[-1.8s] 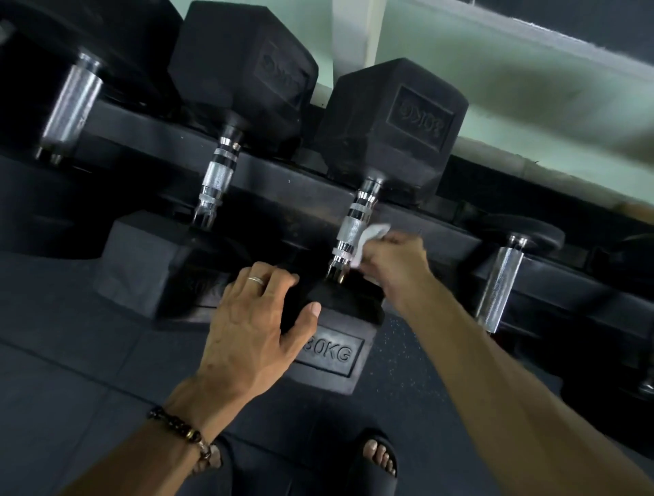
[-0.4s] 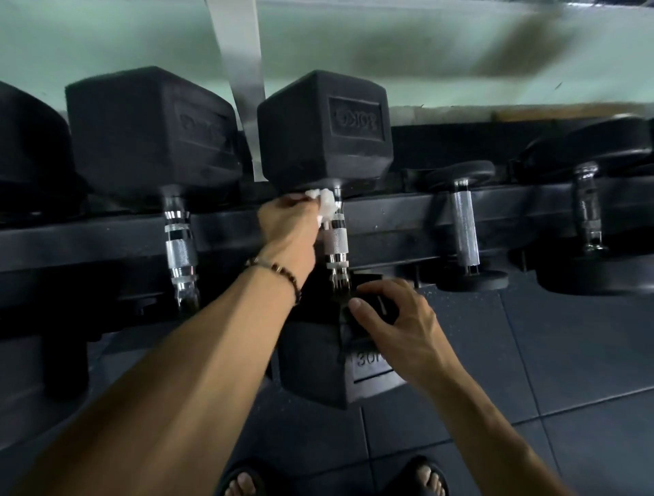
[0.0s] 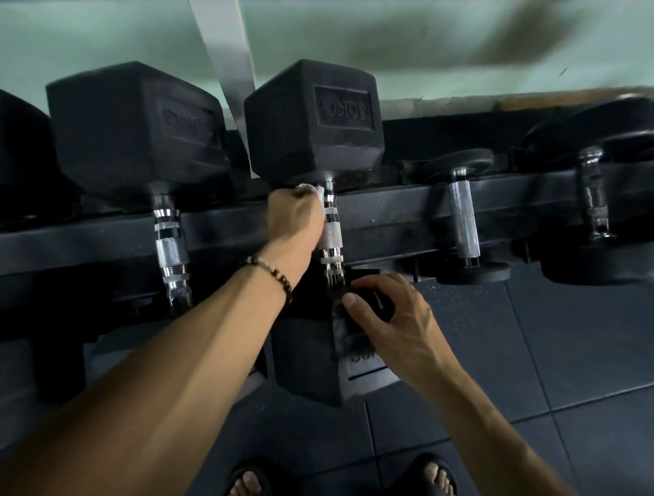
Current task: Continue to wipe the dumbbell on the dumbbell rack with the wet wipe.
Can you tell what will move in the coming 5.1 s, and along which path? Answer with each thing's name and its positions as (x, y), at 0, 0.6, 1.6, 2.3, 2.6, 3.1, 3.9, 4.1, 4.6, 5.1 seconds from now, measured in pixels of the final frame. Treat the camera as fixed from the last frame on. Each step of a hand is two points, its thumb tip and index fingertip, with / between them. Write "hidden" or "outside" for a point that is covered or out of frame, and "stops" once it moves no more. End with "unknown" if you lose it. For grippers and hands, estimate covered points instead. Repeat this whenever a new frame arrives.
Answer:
white wet wipe: (311, 191) (315, 236) (321, 249) (323, 224) (333, 236) (336, 250) (333, 217) (330, 261) (261, 331) (163, 314)
left hand: (312, 188)/(320, 205) (312, 240)/(324, 224) (313, 269)/(331, 253) (329, 220)/(317, 216) (344, 234)/(328, 233) (346, 250)/(330, 245) (340, 220)/(330, 218) (341, 276)/(324, 273) (255, 341)/(260, 304) (96, 334)/(93, 301)
right hand: (347, 294)/(348, 288) (349, 295)/(348, 289) (348, 296)/(347, 290) (348, 294)/(346, 287) (346, 295)/(347, 286) (346, 296)/(347, 286) (346, 296)/(348, 285) (346, 296)/(348, 283) (256, 366)/(258, 329) (167, 321)/(163, 309)

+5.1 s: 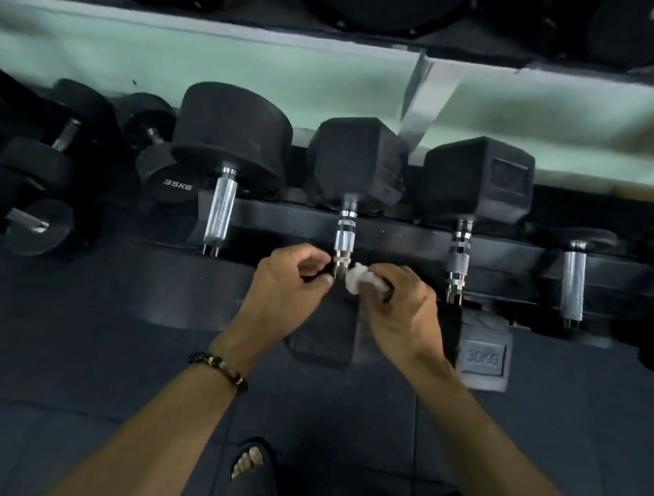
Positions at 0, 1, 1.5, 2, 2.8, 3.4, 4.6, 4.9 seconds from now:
white wet wipe: (363, 278) (351, 224) (349, 240) (342, 268) (359, 244) (353, 262) (361, 228) (362, 230)
left hand: (333, 276)/(332, 257) (331, 315)/(312, 265) stops
right hand: (365, 283)/(362, 276) (350, 218)/(350, 229) (347, 234)/(351, 249) (339, 269)/(346, 270) (351, 241)/(347, 250) (351, 274)/(340, 266) (351, 230)/(350, 232) (357, 241)/(351, 231)

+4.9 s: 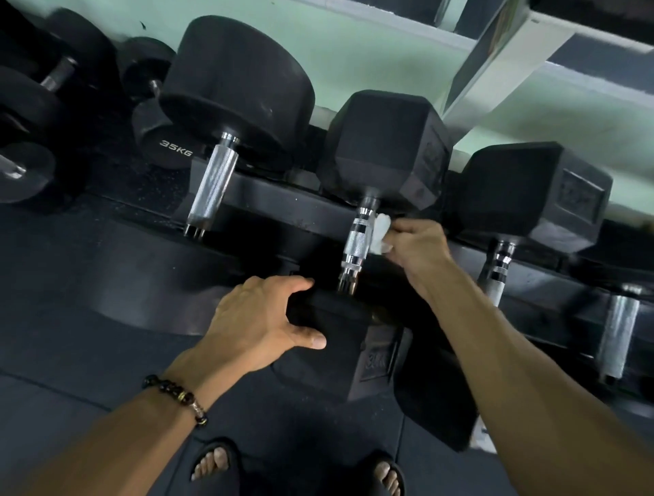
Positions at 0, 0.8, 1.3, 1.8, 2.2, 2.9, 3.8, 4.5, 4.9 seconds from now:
white wet wipe: (380, 234) (334, 255) (346, 237) (345, 232) (348, 231) (344, 254) (369, 232) (363, 206) (346, 231)
left hand: (330, 340)/(313, 273) (328, 254)/(339, 245) (348, 240)/(354, 236) (348, 231)/(360, 230) (342, 243)/(357, 234) (349, 260)/(344, 252) (384, 239)/(359, 228) (375, 208)/(358, 206) (356, 230)/(360, 232)
right hand: (372, 247)/(367, 234) (383, 272)/(377, 263) (371, 290)/(363, 284) (371, 295)/(357, 296) (373, 293)/(355, 299) (374, 295)/(353, 298) (374, 293)/(358, 296) (375, 296)/(357, 303) (375, 296)/(357, 303)

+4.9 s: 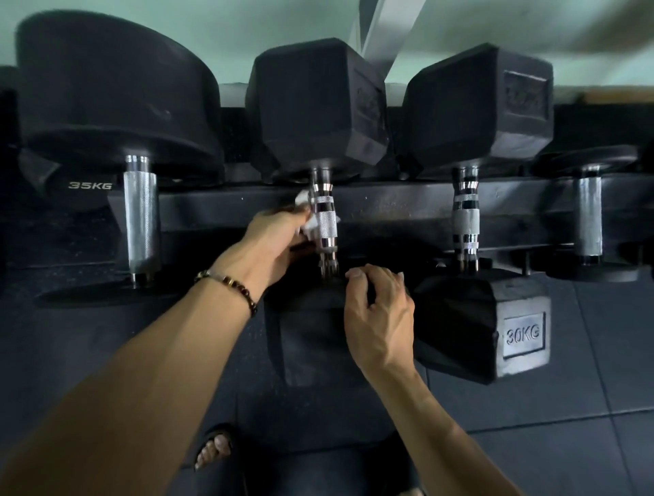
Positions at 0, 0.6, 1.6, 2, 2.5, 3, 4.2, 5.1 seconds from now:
white wet wipe: (308, 214) (310, 228) (323, 248) (327, 258) (233, 261) (152, 228) (132, 245) (130, 201)
left hand: (318, 209)/(322, 209) (313, 221)/(335, 227) (338, 235)/(316, 232) (339, 239)/(318, 247) (227, 230)/(220, 246) (92, 303)/(82, 293) (83, 299)/(75, 281) (82, 300)/(74, 279)
right hand: (361, 272)/(345, 284) (364, 271)/(345, 284) (363, 271)/(344, 286) (364, 273)/(347, 292) (224, 274)/(225, 238) (179, 237)/(158, 220) (160, 241)/(132, 252) (173, 211)/(137, 204)

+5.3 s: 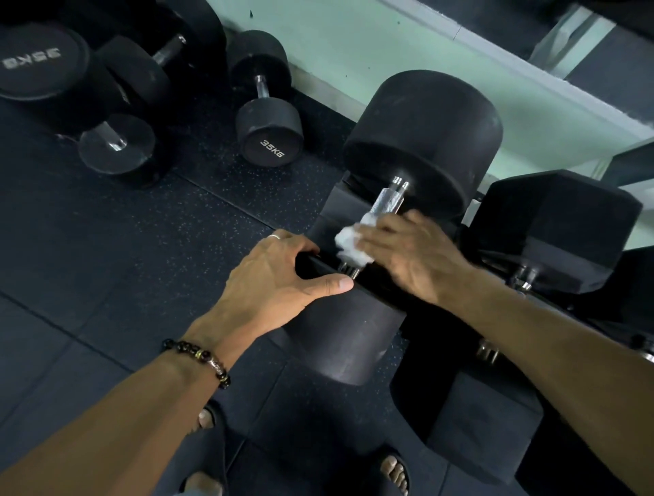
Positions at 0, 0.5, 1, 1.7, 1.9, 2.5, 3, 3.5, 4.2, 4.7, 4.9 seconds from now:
white wet wipe: (354, 243) (371, 203) (357, 254) (397, 202) (392, 207) (374, 246) (378, 245) (398, 213) (383, 214) (379, 245) (392, 219)
left hand: (351, 278)/(323, 248) (349, 277)/(321, 248) (351, 279)/(320, 249) (351, 279)/(322, 252) (351, 280)/(322, 252) (352, 279)/(323, 254) (352, 279)/(324, 254) (351, 278)/(326, 254) (352, 279)/(324, 253) (350, 281)/(330, 258) (352, 280)/(332, 259)
right hand: (387, 258)/(362, 239) (394, 229)/(382, 211) (384, 267)/(358, 248) (400, 213)/(390, 203) (390, 205)/(383, 218) (364, 248)/(372, 276) (372, 236)/(370, 246) (392, 203)/(384, 201) (381, 237)/(373, 205) (390, 256)/(368, 237) (407, 228)/(375, 213)

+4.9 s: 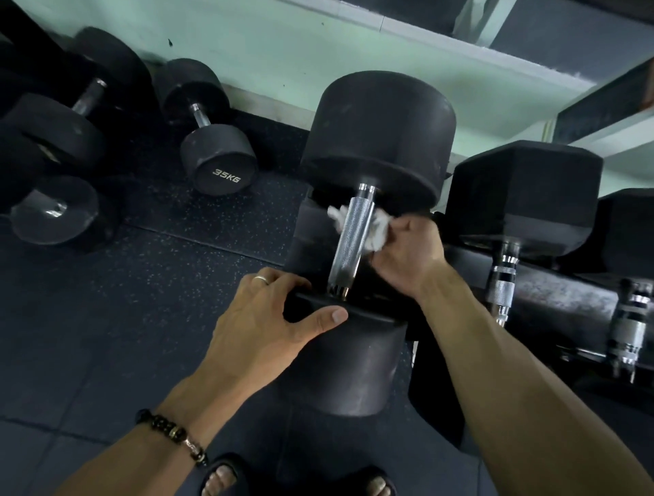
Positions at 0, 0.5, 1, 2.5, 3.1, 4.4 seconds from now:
white wet wipe: (368, 226) (360, 254) (356, 255) (341, 205) (334, 232) (333, 243)
left hand: (346, 311)/(318, 287) (346, 309)/(315, 280) (345, 308)/(316, 283) (335, 221)/(348, 206) (346, 235)/(348, 227) (330, 249)/(333, 239)
right hand: (385, 232)/(349, 224) (385, 225)/(344, 241) (368, 250)/(348, 249) (311, 305)/(340, 271) (310, 305)/(333, 275) (305, 306)/(373, 278)

